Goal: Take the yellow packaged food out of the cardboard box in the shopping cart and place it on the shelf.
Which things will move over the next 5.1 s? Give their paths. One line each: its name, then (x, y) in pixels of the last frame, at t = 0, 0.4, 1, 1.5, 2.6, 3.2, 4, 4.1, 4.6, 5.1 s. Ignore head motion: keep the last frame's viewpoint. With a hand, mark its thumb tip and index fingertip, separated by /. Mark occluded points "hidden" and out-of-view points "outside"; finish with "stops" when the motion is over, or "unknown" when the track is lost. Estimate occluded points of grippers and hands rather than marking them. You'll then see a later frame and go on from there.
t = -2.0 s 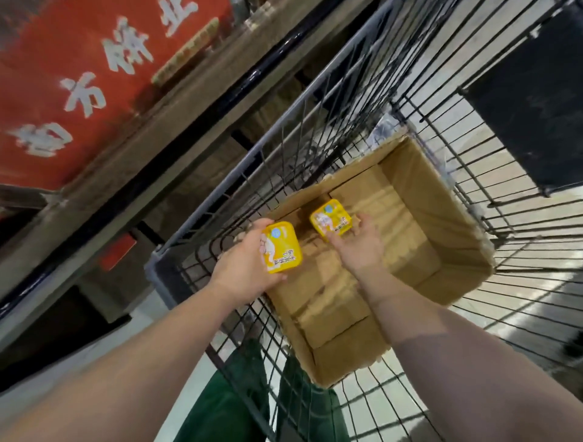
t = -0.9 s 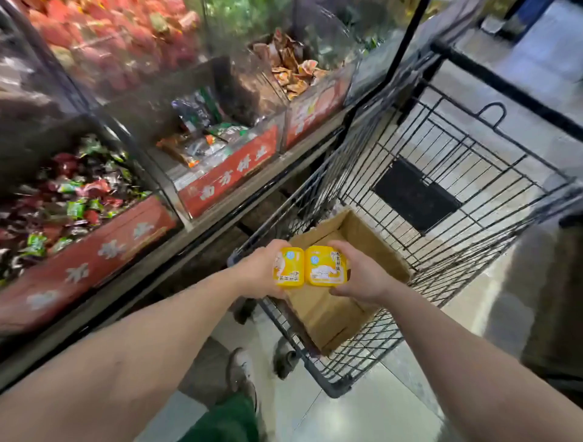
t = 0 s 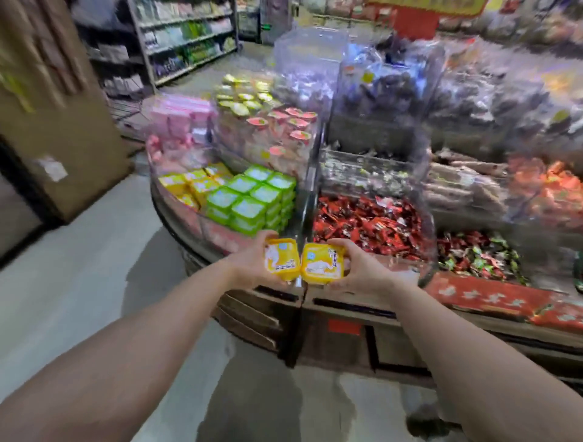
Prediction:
yellow food tub: (282, 258) (148, 194) (156, 155) (190, 146) (189, 158) (188, 160) (206, 161) (208, 160) (212, 157) (204, 151)
yellow food tub: (322, 263) (188, 197) (188, 166) (187, 182) (182, 194) stops
left hand: (285, 287)/(276, 236) (148, 218)/(147, 181) (158, 166)/(153, 145) (188, 160)/(198, 144) (187, 172)/(202, 157) (186, 174)/(197, 161) (183, 175)/(193, 154) (182, 177)/(192, 153) (184, 177)/(193, 156) (188, 168)/(194, 153)
right hand: (330, 289)/(330, 247) (178, 215)/(195, 181) (180, 175)/(198, 154) (172, 187)/(200, 177) (192, 192)/(197, 193) (194, 169)/(203, 174) (210, 167)/(225, 171) (212, 167)/(231, 170) (213, 168)/(231, 169) (208, 164)/(223, 164)

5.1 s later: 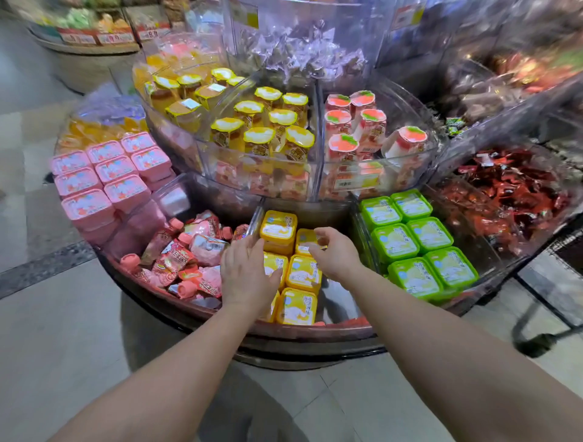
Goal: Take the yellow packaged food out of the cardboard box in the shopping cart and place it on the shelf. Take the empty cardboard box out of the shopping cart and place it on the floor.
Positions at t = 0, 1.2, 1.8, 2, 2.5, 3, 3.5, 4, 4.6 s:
left hand: (280, 270)/(260, 241) outside outside outside outside outside outside outside outside
right hand: (309, 244)/(316, 228) outside outside outside outside outside outside outside outside

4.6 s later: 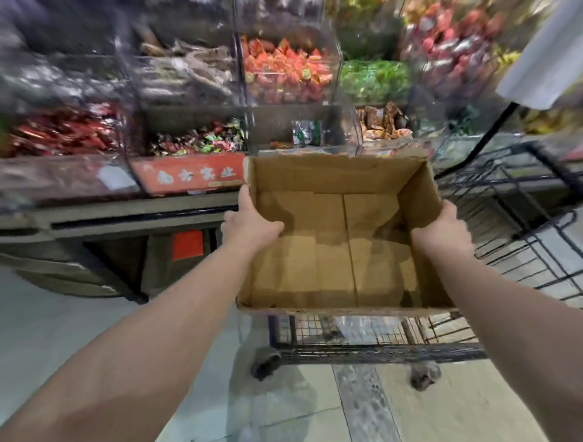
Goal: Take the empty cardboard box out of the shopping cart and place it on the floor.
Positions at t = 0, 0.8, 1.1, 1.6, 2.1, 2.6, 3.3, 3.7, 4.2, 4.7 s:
open cardboard box: (339, 237) outside outside outside outside outside outside outside outside outside
left hand: (280, 220)/(240, 184) outside unknown
right hand: (418, 231)/(447, 202) outside outside outside outside outside outside outside outside outside

